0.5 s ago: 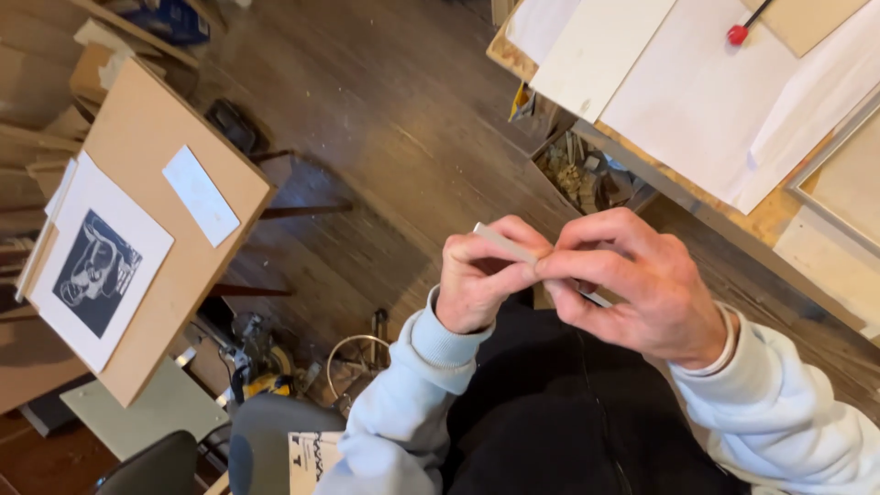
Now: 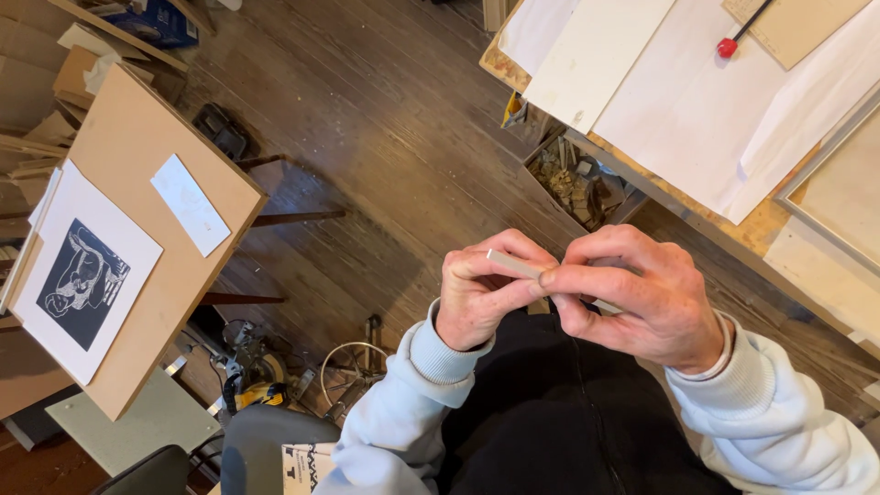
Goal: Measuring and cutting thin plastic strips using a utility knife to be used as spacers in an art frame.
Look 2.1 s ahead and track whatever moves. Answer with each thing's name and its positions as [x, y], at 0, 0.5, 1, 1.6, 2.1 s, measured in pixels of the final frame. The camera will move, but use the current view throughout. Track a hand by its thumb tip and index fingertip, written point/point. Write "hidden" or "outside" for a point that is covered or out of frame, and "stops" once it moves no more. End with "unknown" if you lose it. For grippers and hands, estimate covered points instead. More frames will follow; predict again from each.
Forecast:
thin pale plastic strip: [553, 281] [543, 275] [536, 262] [483, 283] [485, 251]
left hand: [544, 284]/[546, 278] [542, 282]/[541, 275] [524, 269]/[525, 259] [464, 286]/[466, 280] [477, 252]/[478, 248]
right hand: [555, 289]/[553, 277] [552, 277]/[545, 264] [535, 265]/[540, 249] [624, 214]/[626, 208] [563, 294]/[569, 266]

